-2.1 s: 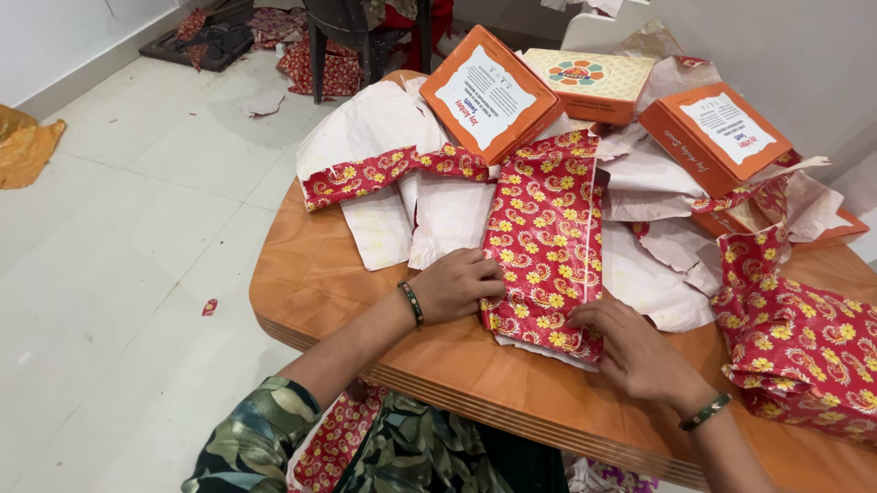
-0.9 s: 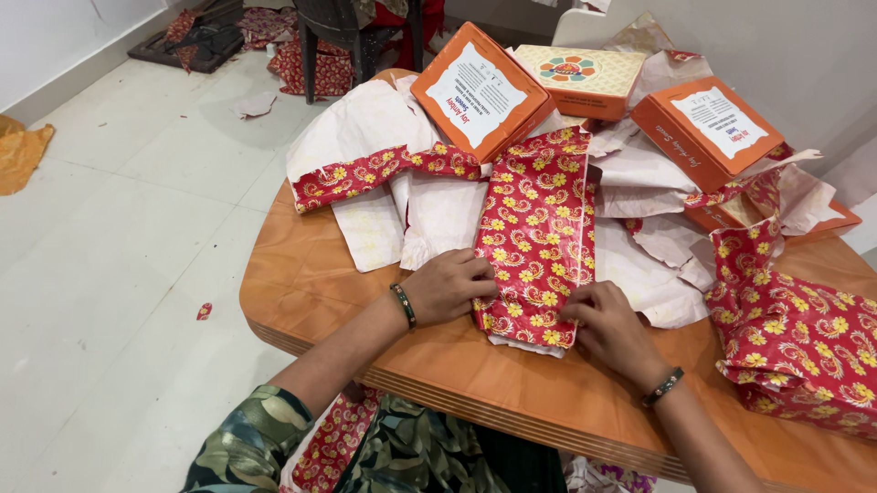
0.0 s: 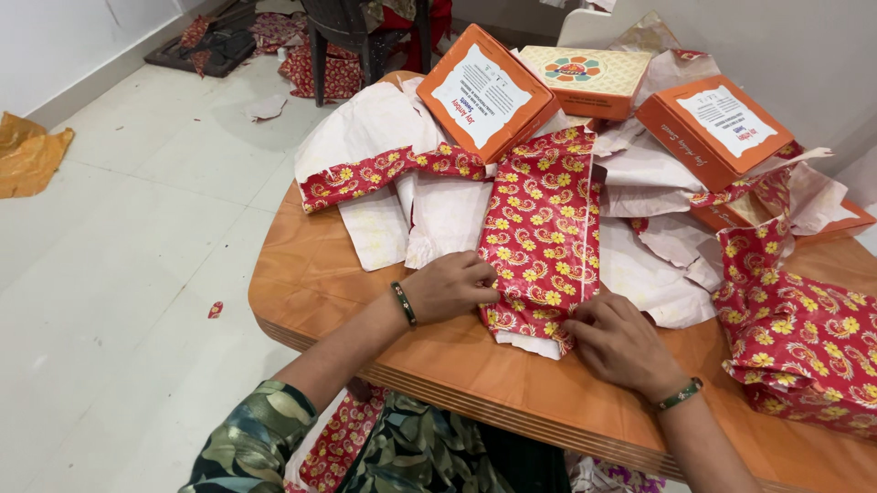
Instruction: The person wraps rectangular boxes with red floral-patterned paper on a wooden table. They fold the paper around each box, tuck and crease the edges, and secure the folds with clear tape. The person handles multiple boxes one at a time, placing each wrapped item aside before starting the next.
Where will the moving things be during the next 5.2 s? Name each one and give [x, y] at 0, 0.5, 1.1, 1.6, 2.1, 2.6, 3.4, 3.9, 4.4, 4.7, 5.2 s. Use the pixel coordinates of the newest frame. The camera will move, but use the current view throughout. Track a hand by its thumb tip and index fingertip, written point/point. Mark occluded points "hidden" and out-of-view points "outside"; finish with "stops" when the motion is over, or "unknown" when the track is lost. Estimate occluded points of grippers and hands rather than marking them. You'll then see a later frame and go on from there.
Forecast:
left hand: [482, 296]/[492, 295] [474, 307]/[483, 305] [476, 325]/[471, 317] [491, 332]/[481, 322] [494, 313]/[490, 304] [501, 309]/[501, 299] [507, 302]/[497, 294] [513, 299]/[498, 293] [513, 288]/[505, 276] [513, 284]/[517, 258] [514, 291]/[483, 223]
right hand: [578, 339]/[565, 325] [578, 346]/[567, 326] [577, 348]/[567, 326] [573, 349]/[565, 328] [565, 341]/[565, 327] [569, 334]/[573, 324] [569, 317]/[587, 321] [571, 319]/[594, 320] [573, 313]/[595, 321] [572, 307]/[597, 301] [573, 302]/[592, 271]

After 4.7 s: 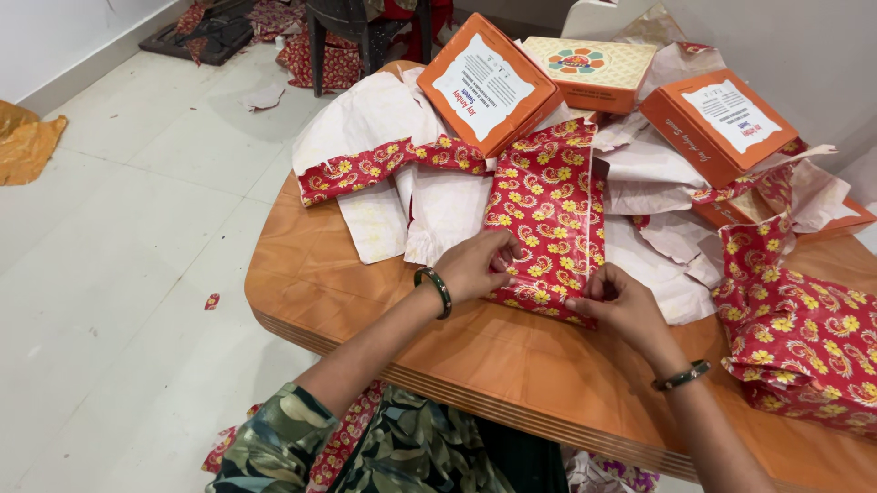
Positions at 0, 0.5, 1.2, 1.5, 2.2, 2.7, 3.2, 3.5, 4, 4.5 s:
box wrapped in red floral paper: [545, 223] [544, 225] [543, 217] [576, 183] [610, 177] [592, 186] [579, 200] stops
left hand: [511, 280]/[516, 253] [512, 287]/[482, 217] [501, 299]/[473, 225] [502, 307]/[476, 217] [505, 256]/[502, 196] [501, 253]/[496, 197] [502, 254]/[494, 206] stops
right hand: [571, 304]/[597, 298] [572, 298]/[592, 267] [566, 309]/[584, 271] [567, 312]/[613, 253] [559, 271]/[573, 237] [612, 240]/[657, 194] [636, 169]/[715, 83] [680, 165]/[747, 81] [646, 183]/[662, 159] [626, 233]/[634, 187]

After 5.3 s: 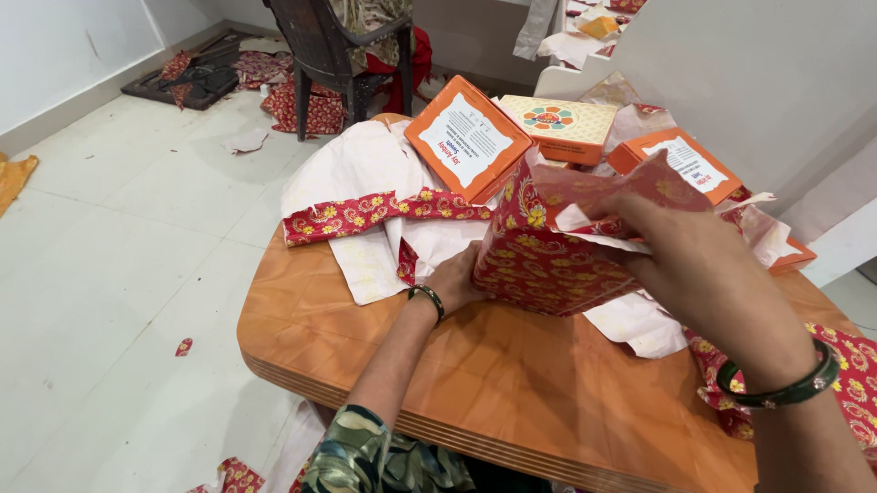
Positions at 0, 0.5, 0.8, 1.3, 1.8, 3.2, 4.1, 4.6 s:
left hand: [494, 295]/[486, 247] [494, 296]/[487, 248] [494, 296]/[487, 248] [494, 295]/[487, 248] [494, 294]/[487, 247] [493, 294]/[487, 247] [493, 293]/[488, 245] [499, 256]/[497, 217]
right hand: [632, 251]/[597, 205] [657, 258]/[631, 209] [674, 252]/[641, 198] [635, 226]/[661, 192] [614, 247]/[626, 227] [625, 223]/[642, 208] [614, 210]/[631, 206] [619, 210]/[625, 199]

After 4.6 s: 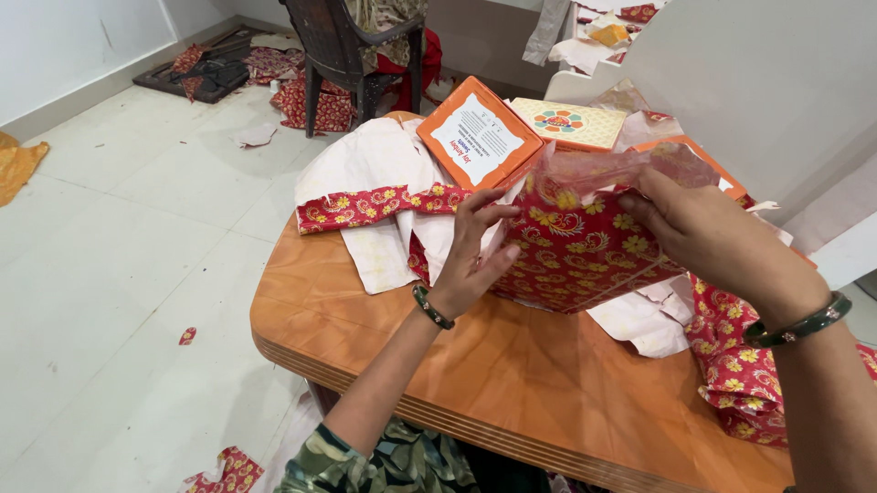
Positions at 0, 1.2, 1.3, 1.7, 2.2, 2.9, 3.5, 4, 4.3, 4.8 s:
box wrapped in red floral paper: [584, 238] [588, 241] [588, 240] [588, 242] [582, 242] [592, 244] [604, 242] stops
left hand: [515, 251]/[513, 214] [558, 241]/[554, 204] [558, 239]/[548, 202] [576, 236]/[573, 189] [534, 226]/[524, 186] [564, 250]/[554, 216] [558, 255]/[545, 226] stops
right hand: [634, 208]/[639, 199] [632, 205]/[635, 193] [636, 208]/[634, 195] [631, 210]/[620, 188] [630, 209]/[636, 202] [637, 206]/[632, 188] [687, 274]/[695, 217] [694, 250]/[708, 229] [689, 248]/[714, 236] [798, 275]/[744, 265]

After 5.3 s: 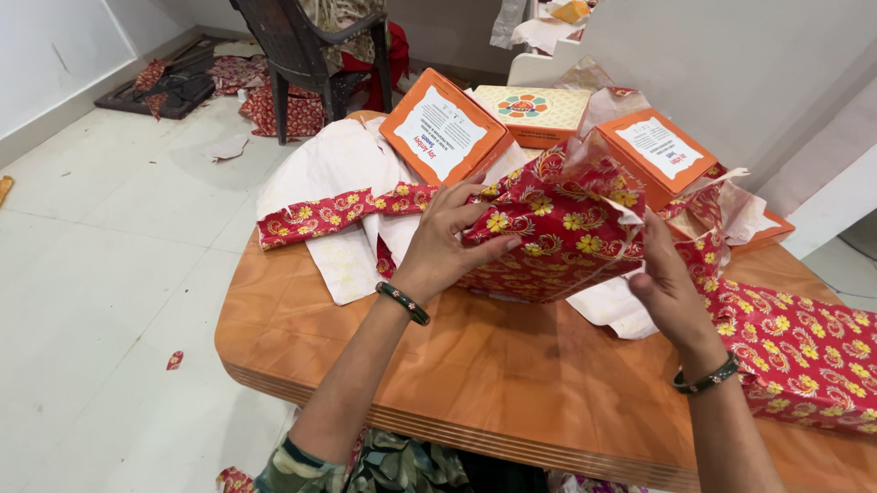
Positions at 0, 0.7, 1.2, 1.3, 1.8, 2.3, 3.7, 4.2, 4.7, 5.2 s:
box wrapped in red floral paper: [558, 233] [548, 232] [546, 235] [545, 235] [544, 239] [546, 244] [547, 243] [547, 249] stops
left hand: [516, 248]/[504, 214] [516, 244]/[504, 209] [520, 240]/[508, 202] [520, 240]/[510, 194] [516, 216]/[514, 147] [514, 211]/[522, 174] [516, 221]/[529, 190] [507, 223]/[518, 205] [494, 222]/[506, 205] [483, 227]/[499, 229]
right hand: [636, 276]/[640, 207] [581, 230]/[596, 212] [580, 228]/[621, 168] [579, 229]/[620, 168] [585, 235]/[591, 185] [597, 233]/[599, 206] [579, 245]/[590, 190] [602, 230]/[613, 219] [600, 239]/[588, 220] [612, 248]/[587, 225]

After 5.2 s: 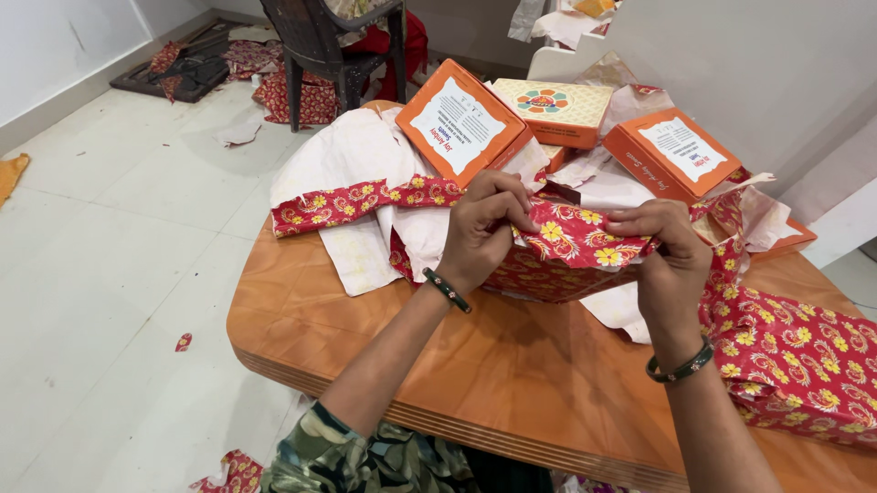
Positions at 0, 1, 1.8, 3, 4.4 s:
box wrapped in red floral paper: [573, 249] [568, 245] [570, 247] [575, 241] [521, 292]
left hand: [506, 224]/[523, 226] [511, 227]/[533, 243] [545, 241]/[524, 239] [544, 235]/[533, 223] [480, 322]/[476, 282]
right hand: [636, 250]/[613, 226] [631, 263]/[605, 257] [630, 269]/[603, 262] [650, 278]/[631, 270] [529, 344]/[548, 298]

